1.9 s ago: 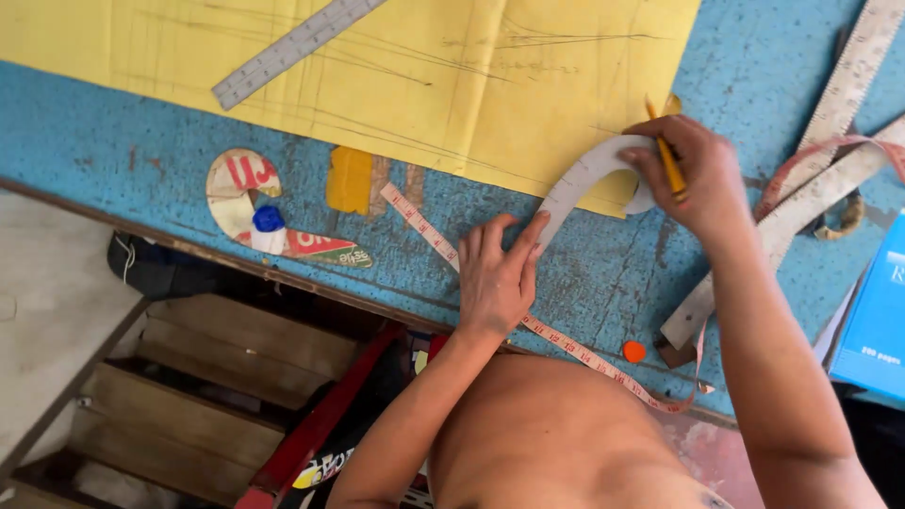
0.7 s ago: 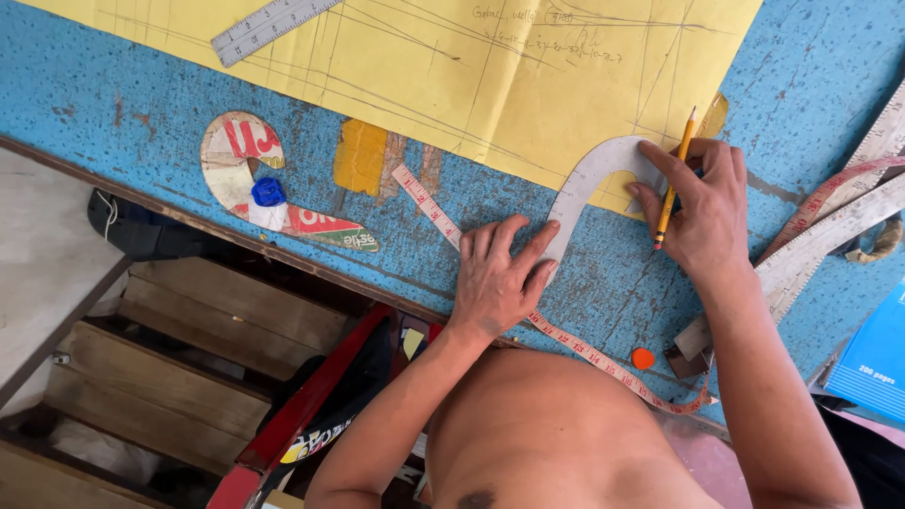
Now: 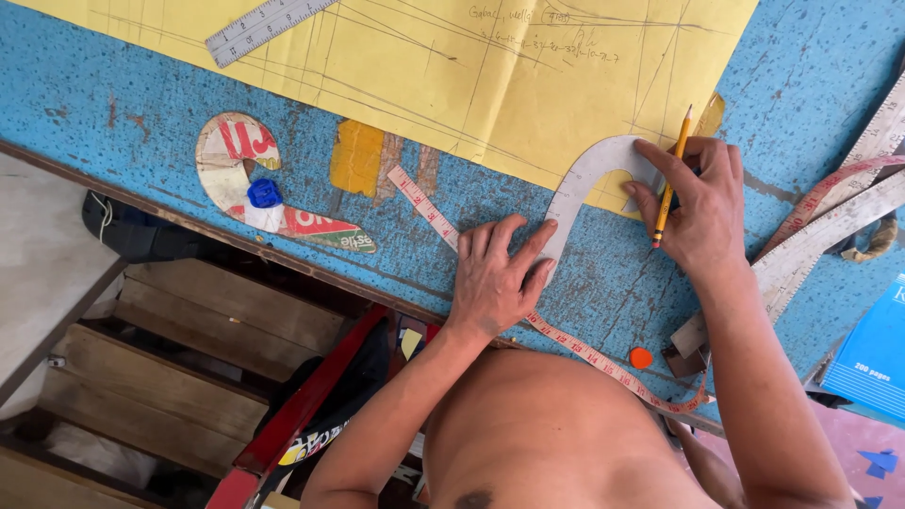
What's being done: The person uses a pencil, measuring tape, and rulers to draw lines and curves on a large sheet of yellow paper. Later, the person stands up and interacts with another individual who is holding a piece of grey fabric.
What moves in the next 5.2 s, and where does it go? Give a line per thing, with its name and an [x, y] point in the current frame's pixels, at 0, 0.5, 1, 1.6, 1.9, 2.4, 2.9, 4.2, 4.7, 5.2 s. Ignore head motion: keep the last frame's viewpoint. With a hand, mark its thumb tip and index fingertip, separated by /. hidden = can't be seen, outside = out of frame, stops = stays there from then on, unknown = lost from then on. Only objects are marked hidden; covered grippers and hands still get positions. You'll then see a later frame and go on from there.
yellow pencil: [673, 175] [671, 176] [673, 175] [674, 176] [673, 175] [612, 145] [659, 138] [615, 230] [615, 232] [609, 237]
grey French curve ruler: [595, 158] [594, 158] [593, 158] [595, 158] [594, 159] [581, 178] [588, 169] [586, 215] stops
left hand: [550, 261]/[554, 224] [557, 245]/[562, 204] [552, 242]/[560, 201] [554, 242]/[560, 201] [556, 242]/[560, 202] [552, 241]/[557, 204] [546, 241]/[557, 203] [559, 270]/[563, 219] [536, 228]/[534, 179] [537, 230]/[536, 180]
right hand: [627, 181]/[642, 144] [625, 181]/[640, 144] [625, 182]/[641, 146] [627, 180]/[642, 144] [633, 179]/[647, 136] [572, 165]/[563, 172] [612, 147]/[598, 144] [590, 214]/[587, 191] [588, 213]/[577, 197] [575, 217]/[568, 203]

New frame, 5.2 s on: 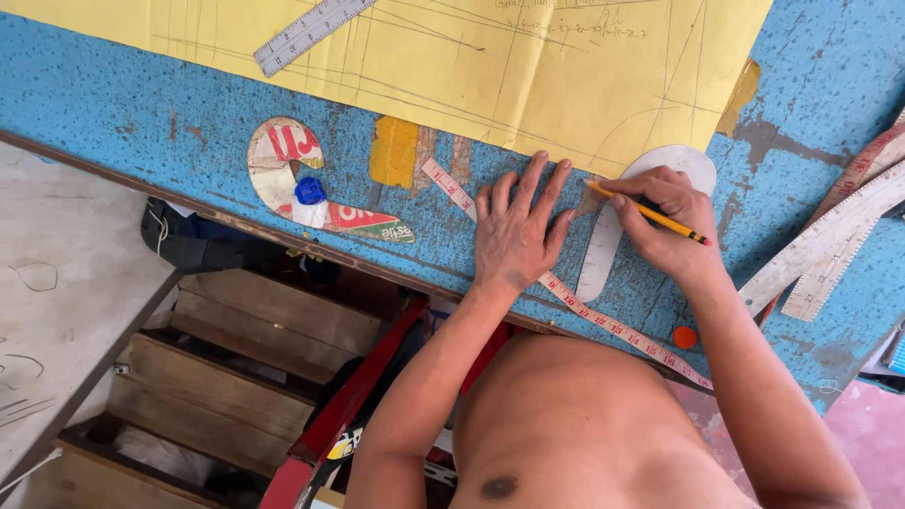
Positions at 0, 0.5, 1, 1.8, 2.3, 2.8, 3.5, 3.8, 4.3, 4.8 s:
yellow pencil: [648, 212] [647, 233] [678, 272] [729, 245] [739, 173] [733, 176] [723, 258] [747, 189] [740, 153] [736, 149]
grey French curve ruler: [617, 204] [617, 204] [638, 214] [639, 216] [637, 253] [636, 255] [653, 231] [670, 165] [659, 149] [659, 146]
left hand: [573, 211]/[569, 161] [573, 211]/[572, 161] [567, 192]/[560, 150] [603, 274]/[585, 231] [583, 274]/[580, 248] [584, 274]/[582, 250] [589, 249]/[575, 246] [604, 232]/[608, 202] [615, 237]/[628, 198] [625, 242]/[630, 198]
right hand: [611, 195]/[604, 182] [622, 218]/[610, 197] [659, 252]/[658, 217] [709, 224]/[726, 189] [719, 151]/[709, 134] [718, 156]/[714, 133] [684, 247]/[709, 219] [712, 177]/[745, 143] [703, 143]/[730, 114] [702, 138]/[721, 107]

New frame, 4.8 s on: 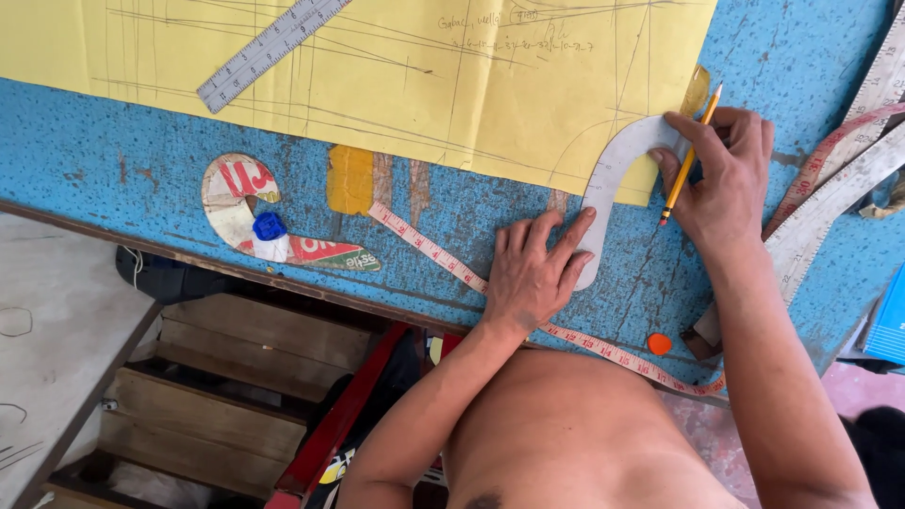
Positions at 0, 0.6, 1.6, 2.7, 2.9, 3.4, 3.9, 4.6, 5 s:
yellow pencil: [690, 156] [690, 155] [689, 156] [691, 156] [726, 137] [731, 99] [712, 127] [711, 124] [686, 116]
left hand: [589, 254]/[590, 211] [590, 255]/[592, 210] [591, 256]/[592, 211] [642, 245]/[625, 186] [649, 245]/[625, 181] [650, 242]/[624, 182] [646, 238]/[627, 182] stops
right hand: [656, 146]/[672, 114] [656, 145]/[671, 114] [656, 146]/[670, 115] [655, 149]/[670, 118] [702, 118]/[692, 86] [683, 91]/[693, 86] [673, 138]/[690, 109] [683, 128]/[692, 102] [641, 125]/[630, 133]

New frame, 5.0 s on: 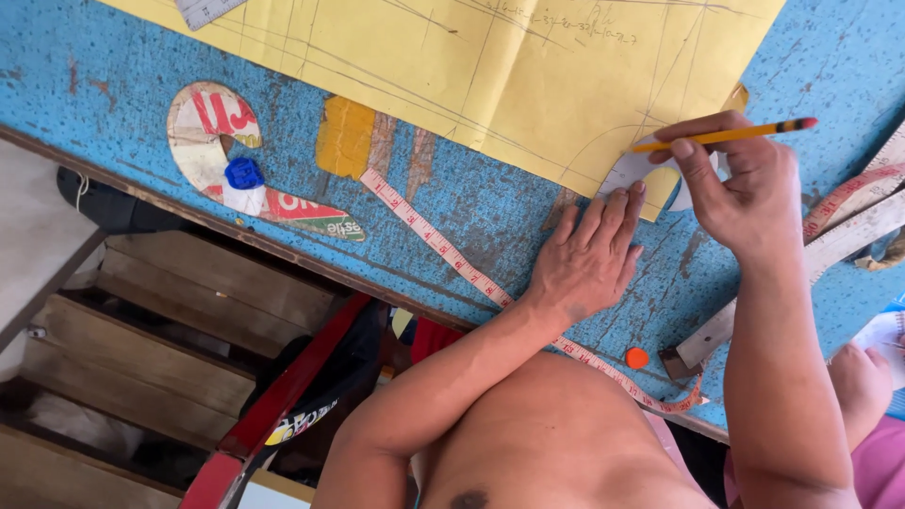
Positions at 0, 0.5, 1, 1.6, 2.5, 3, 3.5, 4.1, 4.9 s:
yellow pencil: [724, 136] [669, 130] [675, 130] [774, 86] [693, 237] [656, 264] [588, 276] [598, 264] [602, 268]
grey French curve ruler: [632, 165] [625, 176] [633, 170] [640, 152] [646, 212] [665, 244] stops
short straight metal ruler: [212, 7] [212, 7] [212, 7] [212, 7] [212, 7] [212, 7] [212, 7] outside outside
left hand: [644, 248]/[639, 189] [643, 244]/[638, 188] [647, 243]/[641, 184] [646, 243]/[642, 181] [634, 327]/[655, 285] [508, 237]/[518, 200] [311, 48]/[319, 9] [318, 6]/outside [372, 3]/outside
right hand: [676, 137]/[660, 142] [638, 146]/[634, 154] [646, 149]/[640, 150] [732, 103]/[716, 102] [672, 240]/[688, 202] [641, 257]/[667, 220] [574, 264]/[598, 229] [594, 241]/[602, 211] [597, 252]/[612, 217]

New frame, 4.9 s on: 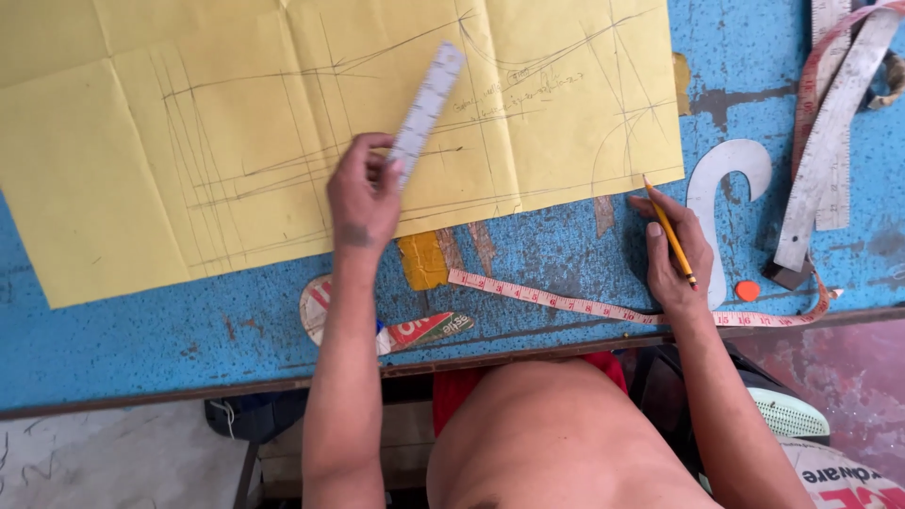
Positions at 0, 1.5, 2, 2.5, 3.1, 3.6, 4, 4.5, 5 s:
yellow pencil: [670, 233] [685, 235] [720, 211] outside outside [795, 159] [637, 240] [629, 241] [629, 240]
short straight metal ruler: [404, 148] [511, 214] [491, 220] [507, 223] [507, 221] [487, 219] [452, 213] [419, 224] [433, 209]
left hand: [401, 164]/[396, 144] [443, 219]/[440, 204] [433, 221]/[429, 210] [438, 216]/[433, 207] [439, 217]/[437, 206] [444, 217]/[441, 202] [452, 217]/[451, 202] [444, 226]/[447, 212] [453, 217]/[452, 205]
right hand: [657, 224]/[651, 193] [661, 228]/[642, 212] [720, 205]/[666, 230] outside outside [770, 121]/[715, 90] [610, 219]/[604, 196] [610, 210]/[601, 197] [609, 210]/[600, 195]

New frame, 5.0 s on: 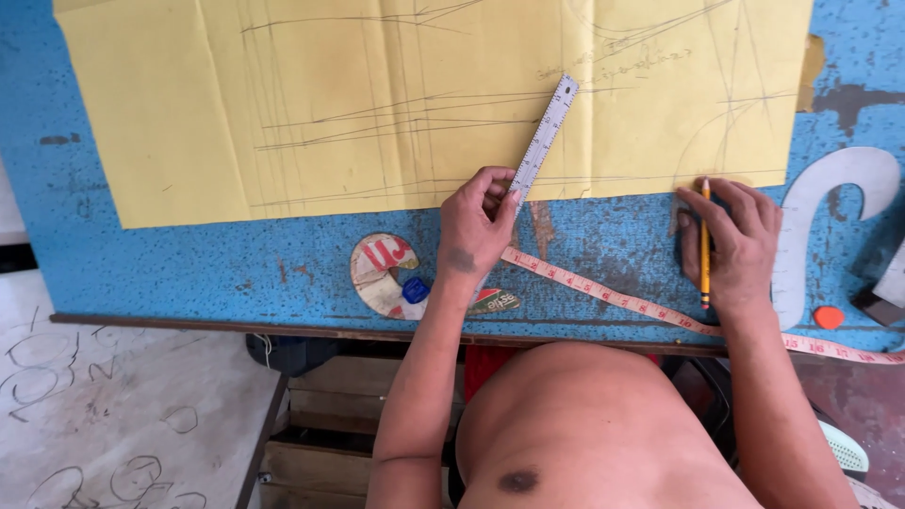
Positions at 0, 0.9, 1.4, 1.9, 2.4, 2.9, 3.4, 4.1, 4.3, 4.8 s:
yellow pencil: [706, 243] [704, 244] [703, 242] [702, 243] [704, 241] [705, 242] [669, 249] [638, 238] stops
short straight metal ruler: [520, 189] [555, 184] [612, 154] [623, 152] stops
left hand: [518, 194]/[519, 180] [562, 180]/[565, 165] [610, 151]/[619, 138] [617, 150]/[625, 138] [622, 150]/[627, 133] [621, 147]/[626, 129] [619, 145]/[628, 132] stops
right hand: [689, 208]/[682, 190] [691, 207]/[684, 190] [688, 212]/[681, 191] [687, 213]/[679, 190] [689, 206]/[682, 188] [684, 208]/[683, 187] [648, 219]/[650, 189] [621, 217]/[615, 197] stops

